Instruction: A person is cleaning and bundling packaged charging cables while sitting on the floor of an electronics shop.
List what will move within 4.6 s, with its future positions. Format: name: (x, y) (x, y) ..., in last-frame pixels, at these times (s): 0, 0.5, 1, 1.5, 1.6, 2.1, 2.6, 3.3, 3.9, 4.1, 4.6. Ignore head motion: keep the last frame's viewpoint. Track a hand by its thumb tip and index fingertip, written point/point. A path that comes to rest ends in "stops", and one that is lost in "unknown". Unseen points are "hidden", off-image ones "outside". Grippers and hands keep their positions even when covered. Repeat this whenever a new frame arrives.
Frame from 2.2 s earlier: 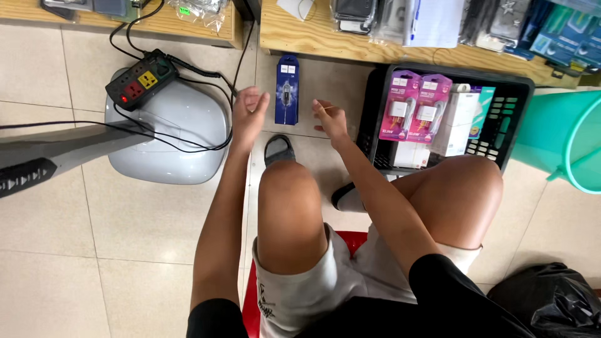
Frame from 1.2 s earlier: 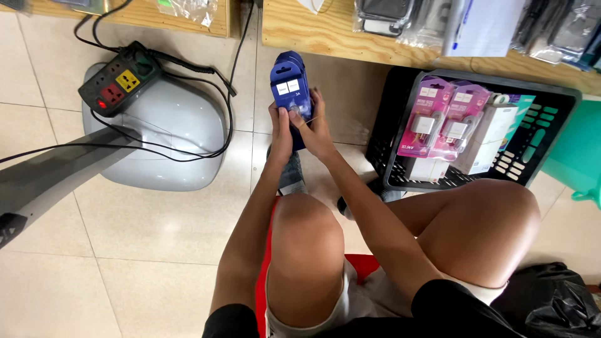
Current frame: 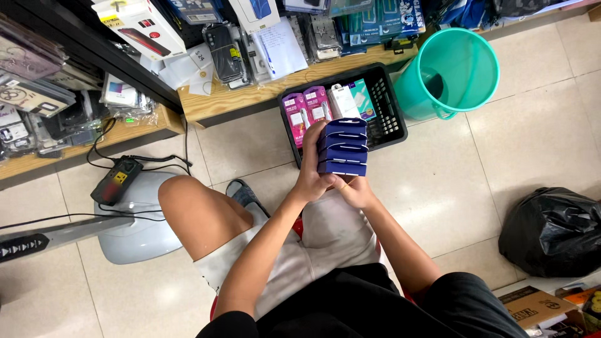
stack of blue cable boxes: (343, 148) (304, 136) (250, 121) (262, 122) (259, 132) (252, 139) (259, 128) (239, 132) (296, 128) (316, 146) (325, 147)
thin yellow rubber band: hidden hidden hidden (262, 131) (235, 138) (227, 119) (243, 125) (263, 132) hidden hidden hidden
left hand: (334, 184)/(325, 126) (297, 170)/(296, 121) (274, 141)/(261, 132) (231, 135)/(233, 145) (198, 134)/(201, 140) (193, 130)/(194, 129) (243, 125)/(244, 110) (227, 122)/(240, 122) (258, 159)/(275, 113) (286, 153)/(309, 122) (288, 142)/(312, 111)
right hand: (331, 173)/(328, 170) (305, 177)/(328, 117) (269, 143)/(270, 113) (276, 146)/(275, 110) (280, 151)/(270, 117) (270, 158)/(261, 121) (262, 147)/(266, 118) (272, 130)/(277, 132) (309, 157)/(327, 111) (325, 183)/(346, 119) (339, 179)/(352, 118)

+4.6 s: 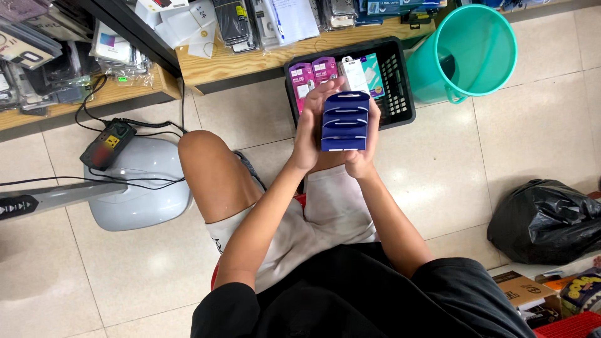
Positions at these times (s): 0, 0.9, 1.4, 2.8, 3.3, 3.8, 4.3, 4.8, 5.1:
stack of blue cable boxes: (345, 122) (252, 99) (240, 98) (312, 107) (274, 110) (311, 120) (296, 114) (328, 131) (347, 139)
thin yellow rubber band: hidden hidden hidden hidden (281, 121) (314, 127) (304, 131) hidden hidden
left hand: (306, 113)/(333, 82) (253, 97)/(252, 94) (238, 96)/(240, 87) (337, 157)/(293, 84) (282, 109)/(265, 96) (325, 131)/(303, 93) (310, 122)/(285, 92) (335, 169)/(316, 90) (362, 167)/(329, 100)
right hand: (355, 157)/(371, 93) (279, 112)/(276, 95) (287, 115)/(275, 97) (304, 138)/(347, 95) (284, 129)/(286, 93) (322, 116)/(331, 115) (319, 125)/(313, 99) (320, 174)/(348, 112) (323, 160)/(332, 139)

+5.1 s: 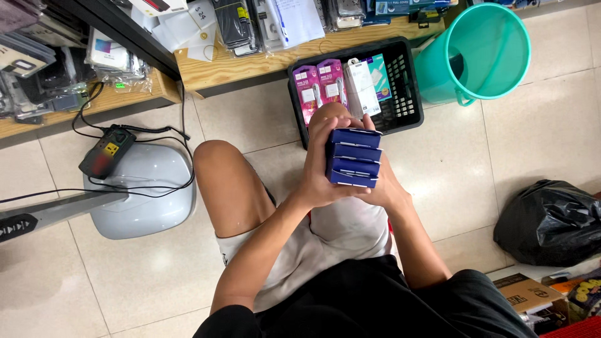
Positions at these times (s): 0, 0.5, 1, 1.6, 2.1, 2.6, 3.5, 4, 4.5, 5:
stack of blue cable boxes: (354, 158) (343, 155) (252, 121) (234, 104) (241, 107) (238, 115) (232, 106) (226, 107) (233, 127) (218, 120)
thin yellow rubber band: hidden hidden (276, 131) (252, 105) (259, 105) (250, 123) (253, 123) (241, 112) hidden hidden
left hand: (371, 190)/(335, 120) (353, 185)/(326, 119) (238, 142)/(237, 115) (239, 120)/(218, 98) (245, 128)/(233, 100) (220, 127)/(231, 109) (224, 131)/(220, 104) (233, 108)/(212, 104) (259, 105)/(237, 93) (292, 115)/(278, 95)
right hand: (328, 177)/(337, 154) (327, 163)/(329, 133) (285, 174)/(298, 114) (271, 150)/(284, 103) (273, 175)/(285, 106) (271, 175)/(275, 110) (252, 165)/(271, 112) (245, 154)/(262, 112) (245, 136)/(255, 135) (219, 133)/(234, 129)

